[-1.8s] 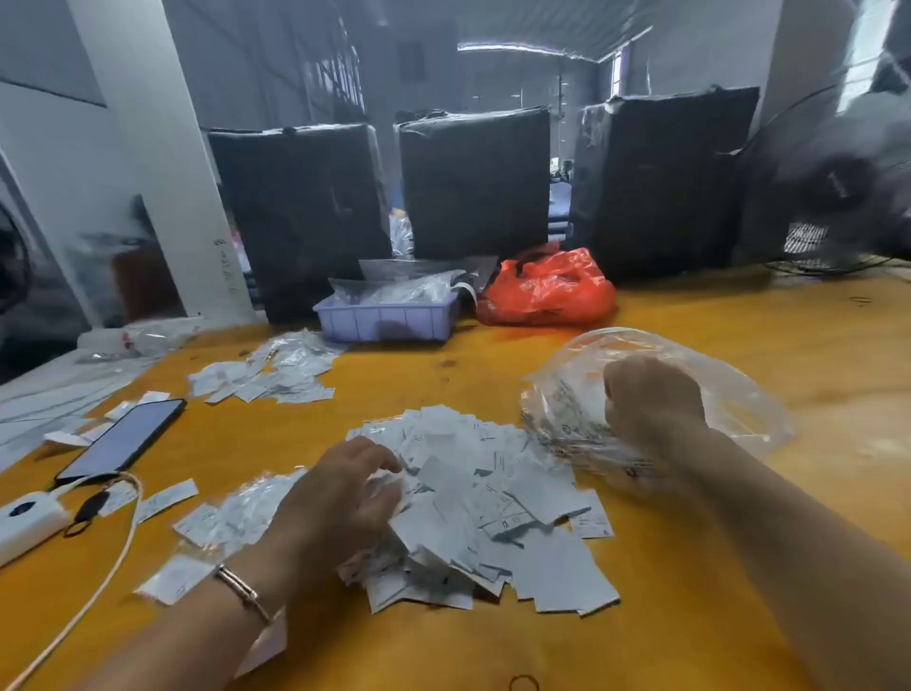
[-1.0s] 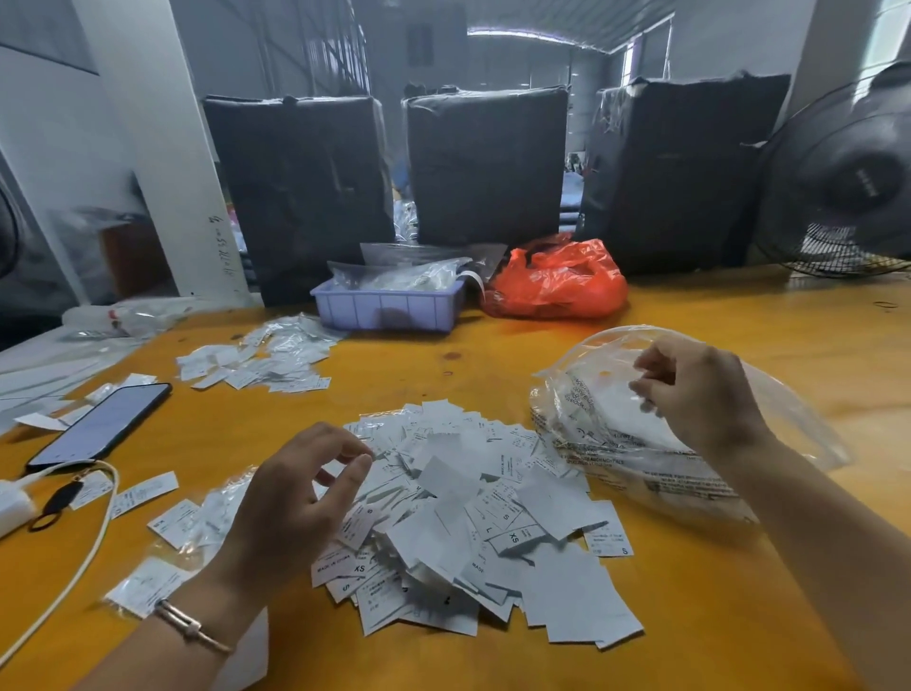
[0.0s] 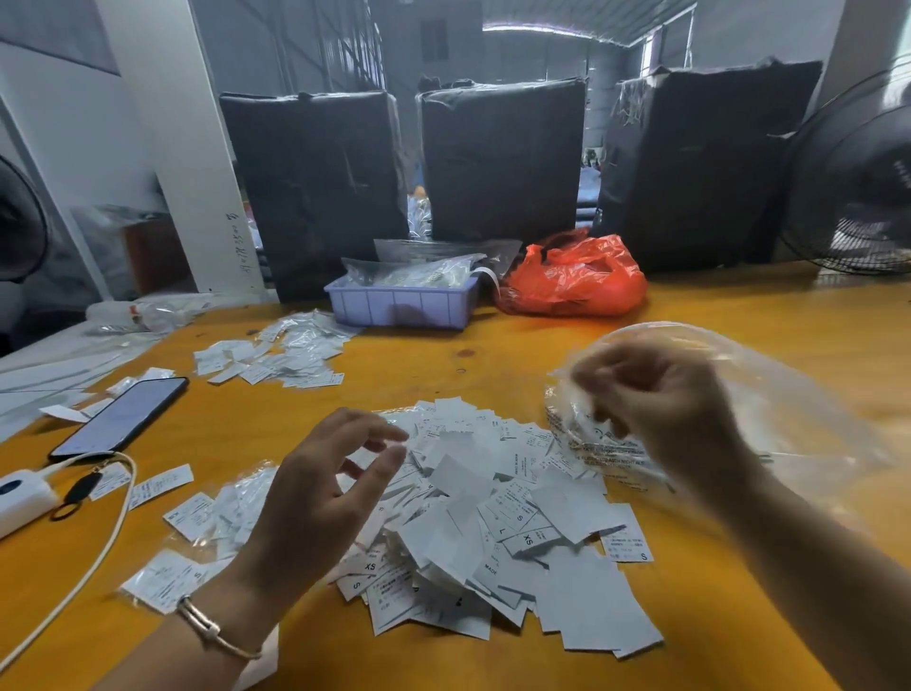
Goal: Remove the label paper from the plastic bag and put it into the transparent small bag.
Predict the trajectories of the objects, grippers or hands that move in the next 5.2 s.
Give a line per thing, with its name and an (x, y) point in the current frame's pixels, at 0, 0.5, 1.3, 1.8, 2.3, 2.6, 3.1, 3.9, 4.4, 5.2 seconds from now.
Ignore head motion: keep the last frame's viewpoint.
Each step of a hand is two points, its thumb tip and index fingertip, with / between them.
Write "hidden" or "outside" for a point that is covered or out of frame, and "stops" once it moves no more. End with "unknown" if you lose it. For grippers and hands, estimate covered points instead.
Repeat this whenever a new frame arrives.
small transparent bag: (572, 406) (477, 481) (446, 502) (449, 496) (454, 496) (453, 497) (455, 498) (451, 506) (465, 525) (466, 513)
white printed label: hidden hidden (537, 469) (511, 424) (521, 423) (512, 433) (508, 441) (496, 447) (492, 459) (507, 435)
left hand: (406, 447)/(413, 431) (472, 487)/(469, 501) (447, 475)/(448, 483) (441, 462)/(452, 478) (452, 477)/(453, 486) (453, 478)/(457, 489) (456, 480)/(457, 493) (449, 469)/(458, 469) (472, 497)/(480, 493) (468, 495)/(478, 479)
right hand: (580, 377)/(575, 378) (506, 451)/(519, 437) (548, 471)/(556, 478) (513, 444)/(507, 406) (521, 432)/(517, 422) (514, 436)/(505, 431) (512, 447)/(502, 443) (480, 468)/(479, 474) (484, 481)/(492, 493) (524, 442)/(487, 392)

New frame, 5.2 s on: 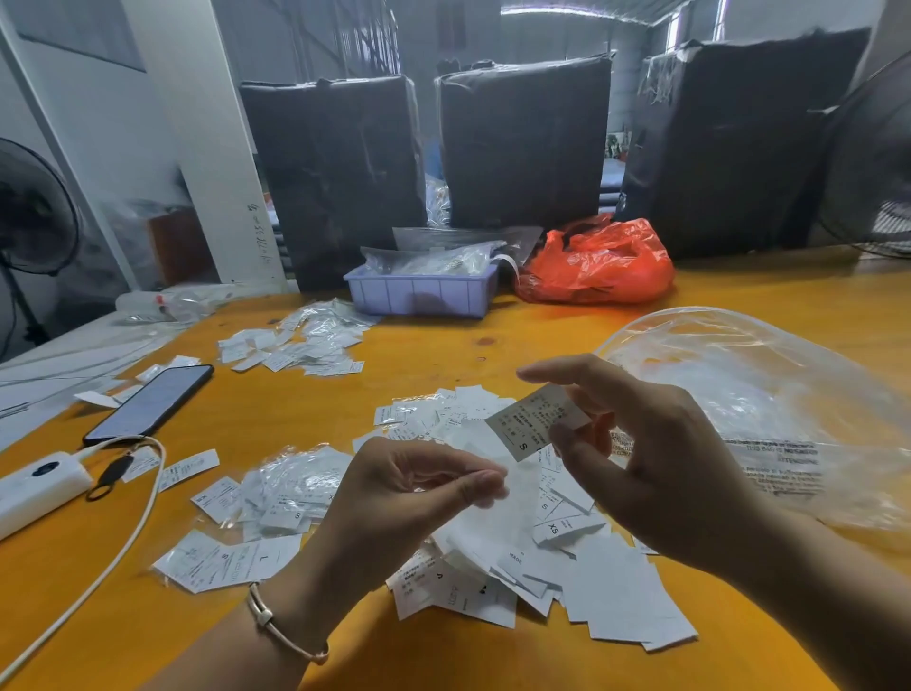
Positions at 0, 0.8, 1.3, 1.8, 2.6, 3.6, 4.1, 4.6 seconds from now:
small transparent bag: (494, 499) (484, 502) (484, 491) (495, 500) (490, 507) (489, 501) (475, 492) (491, 473)
white printed label: (537, 420) (530, 449) (553, 396) (529, 423) (536, 444) (514, 479) (475, 495) (491, 478)
left hand: (496, 481)/(506, 465) (492, 481)/(497, 473) (497, 492)/(497, 472) (499, 494)/(502, 473) (494, 469)/(508, 480) (502, 483)/(511, 482) (489, 459)/(500, 466) (479, 440)/(491, 417)
right hand: (555, 428)/(516, 375) (549, 439)/(504, 410) (555, 401)/(560, 340) (539, 431)/(522, 363) (549, 452)/(519, 398) (515, 485)/(501, 445) (501, 469)/(481, 438) (513, 458)/(507, 420)

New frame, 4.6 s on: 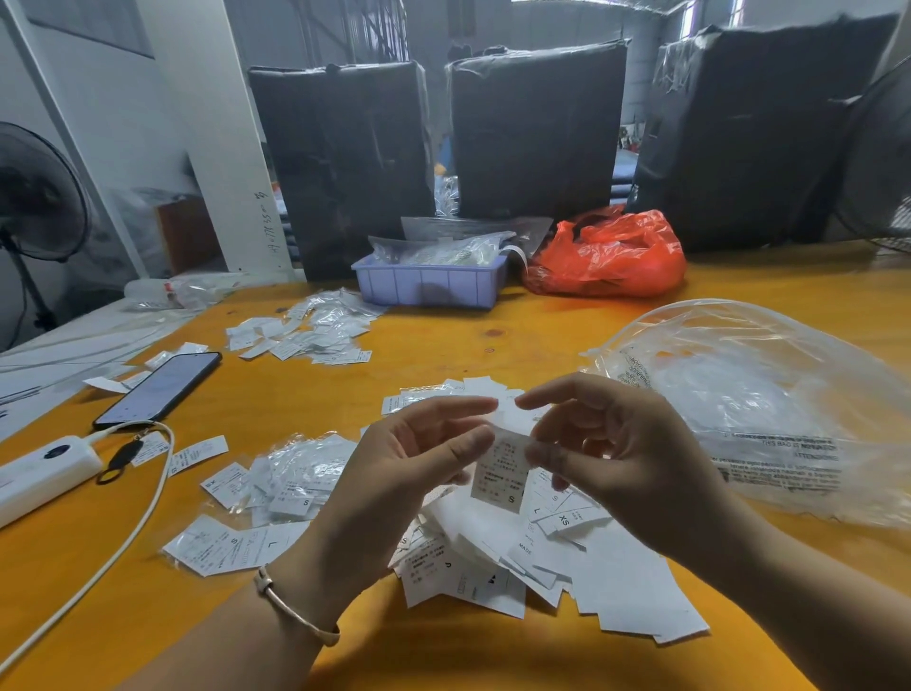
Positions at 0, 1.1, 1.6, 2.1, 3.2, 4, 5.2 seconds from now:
left hand: (491, 429)/(503, 407) (334, 421)/(328, 410) (510, 518)/(494, 448) (477, 470)/(482, 442) (491, 436)/(490, 452) (486, 439)/(476, 439) (499, 453)/(504, 462)
right hand: (524, 449)/(519, 411) (638, 392)/(602, 381) (687, 413)/(692, 405) (692, 356)/(693, 386) (519, 448)/(526, 378) (560, 410)/(557, 376) (579, 408)/(581, 402)

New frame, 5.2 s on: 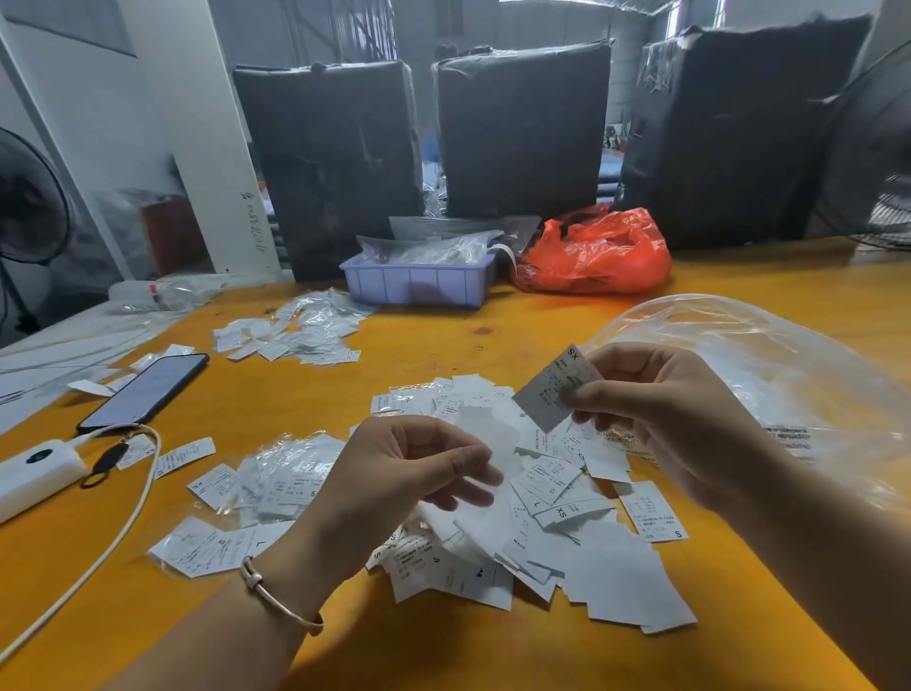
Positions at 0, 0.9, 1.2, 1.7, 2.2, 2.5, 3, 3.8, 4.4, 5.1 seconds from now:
small transparent bag: (481, 456) (482, 460) (483, 461) (487, 464) (491, 485) (493, 491) (490, 493) (487, 494) (492, 486) (479, 470)
white printed label: (557, 388) (547, 402) (543, 415) (545, 408) (541, 408) (544, 421) (584, 348) (538, 419) (523, 460) (479, 477)
left hand: (485, 447)/(490, 456) (493, 454)/(506, 451) (494, 453)/(508, 454) (498, 460)/(512, 463) (492, 446)/(507, 437) (512, 467)/(506, 447) (501, 476)/(505, 463) (501, 464)/(506, 464) (513, 475)/(517, 476) (500, 447)/(500, 453)
right hand: (562, 402)/(564, 396) (541, 404)/(531, 400) (537, 418)/(528, 418) (543, 404)/(535, 415) (510, 455)/(502, 444) (512, 456)/(510, 454) (578, 360)/(556, 314) (547, 426)/(518, 387) (518, 456)/(500, 418) (504, 458)/(498, 418)

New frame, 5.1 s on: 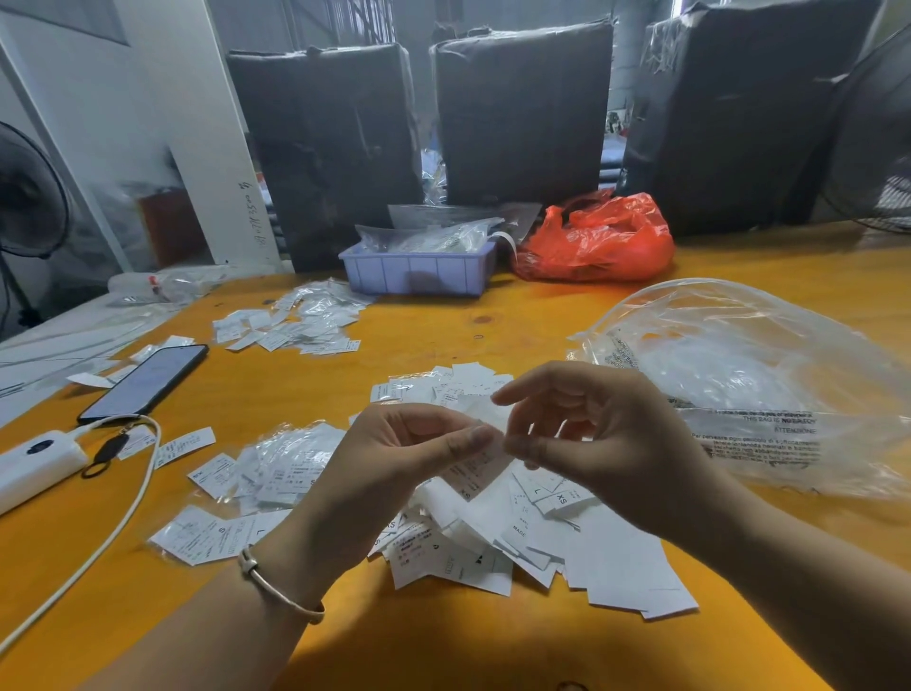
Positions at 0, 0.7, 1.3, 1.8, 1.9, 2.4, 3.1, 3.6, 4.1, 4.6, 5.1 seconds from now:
small transparent bag: (477, 456) (345, 450) hidden hidden hidden hidden hidden hidden hidden hidden hidden
white printed label: (477, 463) (344, 452) hidden hidden hidden hidden hidden hidden hidden hidden hidden
small transparent bag: hidden hidden hidden hidden (686, 366) (502, 460) (492, 463) (496, 470) (487, 452) (474, 445) (476, 449)
left hand: (498, 432)/(499, 439) (360, 408)/(366, 426) (335, 399)/(326, 384) (437, 425)/(443, 419) (434, 425)/(442, 417) (508, 442)/(501, 396) (496, 441)/(493, 455) (506, 462)/(509, 449) (495, 436)/(498, 461) (473, 442)/(470, 445) (485, 451)/(481, 452)
right hand: (502, 444)/(496, 403) (563, 376)/(558, 361) (686, 394)/(690, 392) (677, 361)/(695, 363) (685, 326)/(684, 317) (518, 429)/(508, 380) (497, 449)/(489, 388) (503, 455)/(490, 399) (510, 454)/(498, 398) (568, 429)/(568, 407) (526, 497)/(549, 453)

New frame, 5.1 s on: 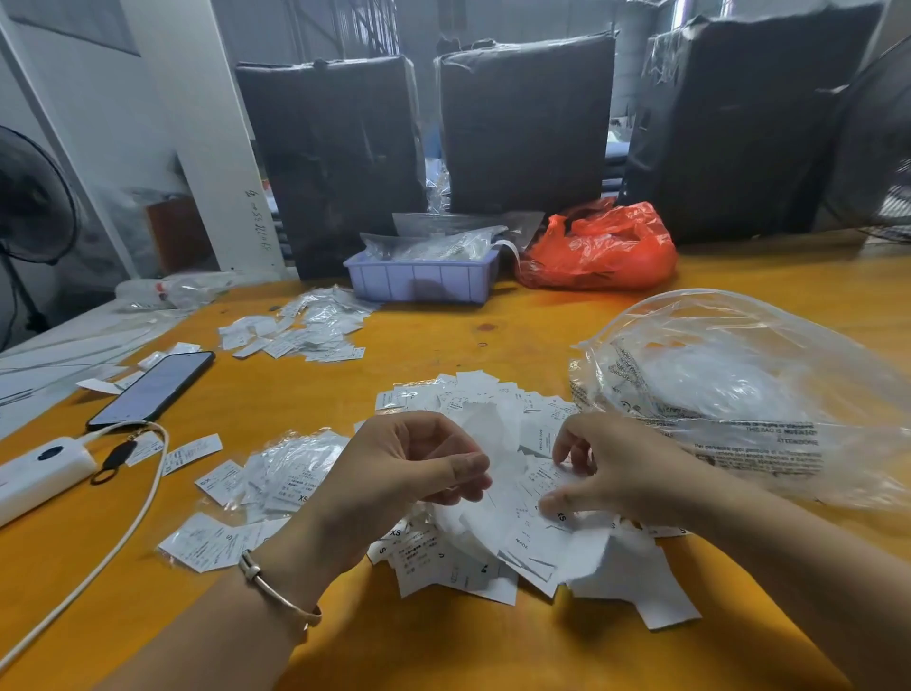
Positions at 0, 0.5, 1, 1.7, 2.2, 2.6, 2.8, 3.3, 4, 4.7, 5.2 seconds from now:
small transparent bag: (481, 459) (482, 459) (484, 455) (483, 452) (488, 471) (483, 469) (484, 461) (489, 459) (314, 470) hidden hidden
white printed label: hidden hidden (566, 432) (548, 404) (524, 438) (492, 466) (488, 455) (489, 465) (308, 474) hidden hidden
left hand: (490, 461)/(486, 461) (489, 466)/(488, 465) (488, 454)/(490, 461) (489, 450)/(492, 459) (502, 469)/(504, 473) (503, 466)/(503, 477) (506, 453)/(499, 463) (483, 428)/(483, 444) (316, 436)/(310, 454) (356, 414)/(351, 405) (392, 425)/(389, 422)
right hand: (530, 506)/(553, 462) (562, 484)/(534, 461) (566, 440)/(571, 431) (538, 412)/(536, 399) (526, 404)/(508, 424) (507, 438)/(470, 399) (485, 461)/(482, 390) (523, 436)/(513, 424) (691, 370)/(675, 342) (723, 373)/(721, 389) (720, 359)/(709, 327)

